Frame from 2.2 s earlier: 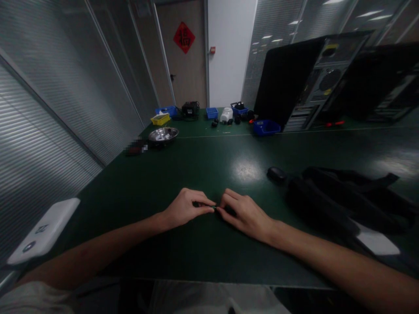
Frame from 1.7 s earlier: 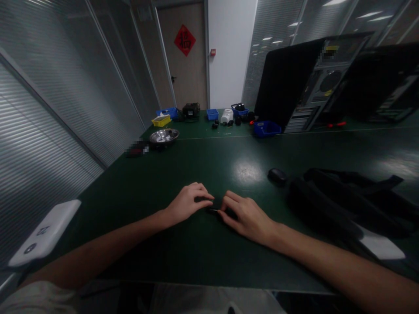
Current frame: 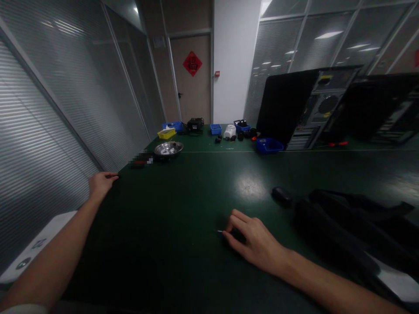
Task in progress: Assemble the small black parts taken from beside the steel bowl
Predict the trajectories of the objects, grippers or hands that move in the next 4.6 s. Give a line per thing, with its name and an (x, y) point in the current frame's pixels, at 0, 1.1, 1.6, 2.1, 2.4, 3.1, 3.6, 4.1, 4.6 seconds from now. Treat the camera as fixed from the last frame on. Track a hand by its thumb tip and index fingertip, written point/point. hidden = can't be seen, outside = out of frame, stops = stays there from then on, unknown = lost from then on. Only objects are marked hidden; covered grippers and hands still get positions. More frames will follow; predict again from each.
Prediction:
small screwdriver: (225, 232) (225, 233) (225, 234) (228, 224) (229, 227) (227, 229) (225, 229) (226, 228) (230, 225)
small black plastic part: (115, 177) (114, 176) (115, 175) (210, 223) stops
left hand: (118, 177)/(117, 176) (118, 177)/(115, 177) (118, 177)/(117, 177) (212, 223)/(214, 220) (214, 230)/(218, 218) (216, 229)/(220, 224) (217, 231)/(221, 225) (218, 231)/(221, 226) (218, 232)/(224, 221)
right hand: (227, 235)/(228, 236) (227, 236)/(228, 236) (227, 236)/(228, 237) (231, 227)/(232, 230) (231, 229)/(232, 231) (228, 230)/(230, 232) (224, 232)/(225, 233) (226, 231)/(226, 232) (229, 226)/(230, 228)

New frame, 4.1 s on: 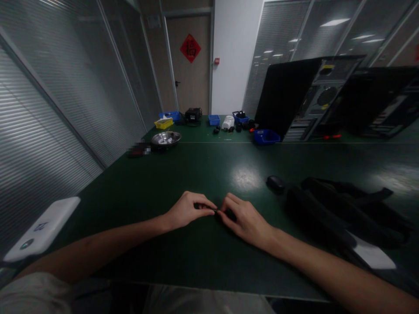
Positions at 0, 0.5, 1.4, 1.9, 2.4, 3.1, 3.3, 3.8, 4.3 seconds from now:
small black plastic part: (206, 208) (209, 209) (209, 212) (210, 212) (176, 173) (129, 161) (129, 160) (129, 161) (133, 161)
left hand: (215, 214)/(218, 210) (215, 216)/(221, 206) (216, 220)/(220, 215) (213, 214)/(220, 210) (176, 177)/(181, 169) (131, 162)/(133, 160) (131, 162)/(134, 160) (131, 162)/(131, 161) (137, 162)/(137, 161)
right hand: (222, 214)/(222, 215) (225, 210)/(226, 212) (228, 214)/(229, 214) stops

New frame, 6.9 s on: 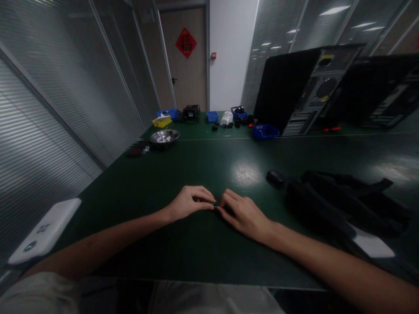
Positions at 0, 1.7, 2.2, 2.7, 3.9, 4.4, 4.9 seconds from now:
small screwdriver: (221, 208) hidden hidden (219, 250) (220, 200) (219, 200) (217, 203)
small black plastic part: (204, 201) (170, 168) (132, 162) (133, 162) (202, 195) stops
left hand: (214, 208)/(217, 203) (175, 170)/(176, 166) (141, 156)/(138, 161) (136, 163)/(136, 162) (207, 201)/(210, 195) (208, 202)/(210, 198) (208, 205)/(211, 200)

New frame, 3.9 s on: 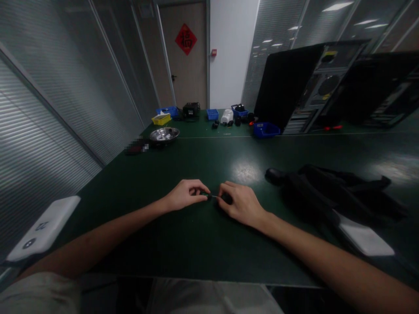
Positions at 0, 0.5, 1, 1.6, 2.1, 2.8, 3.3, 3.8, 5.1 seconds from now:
small black plastic part: (202, 193) (201, 194) (200, 195) (199, 193) (200, 190) (205, 195) (142, 159) (135, 160) (138, 161)
left hand: (207, 199)/(209, 193) (207, 200)/(210, 196) (208, 203)/(211, 198) (207, 200)/(210, 198) (205, 191)/(210, 192) (204, 199)/(212, 196) (148, 161)/(148, 157) (138, 160)/(139, 159) (274, 241)/(279, 237)

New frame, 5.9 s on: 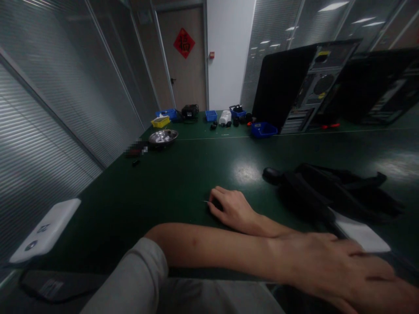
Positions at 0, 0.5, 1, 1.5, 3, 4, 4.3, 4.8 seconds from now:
small screwdriver: (211, 203) (210, 203) (211, 201) (215, 195) (215, 197) stops
small black plastic part: (136, 163) (136, 163) (136, 163) (200, 192) (197, 195) stops
left hand: outside/(389, 298) (294, 260)/(277, 238) (141, 165)/(136, 160) (204, 197)/(208, 191) (205, 200)/(210, 196) (204, 197)/(210, 197) (202, 195)/(209, 194) (200, 192)/(208, 192)
right hand: (211, 205)/(213, 204) (210, 205)/(212, 206) (210, 203)/(211, 203) (215, 197)/(213, 196) (215, 199)/(215, 199) stops

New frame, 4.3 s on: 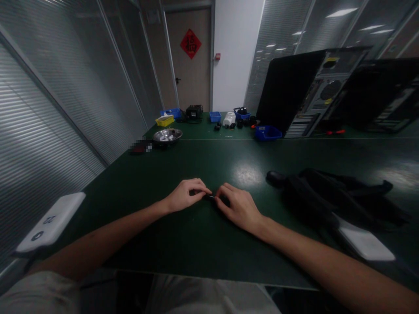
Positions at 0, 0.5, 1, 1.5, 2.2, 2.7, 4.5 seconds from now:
small black plastic part: (200, 192) (200, 191) (204, 196) (182, 172) (130, 160) stops
left hand: (206, 194)/(213, 194) (204, 191)/(211, 192) (208, 202)/(214, 197) (182, 176)/(186, 170) (132, 161)/(132, 159) stops

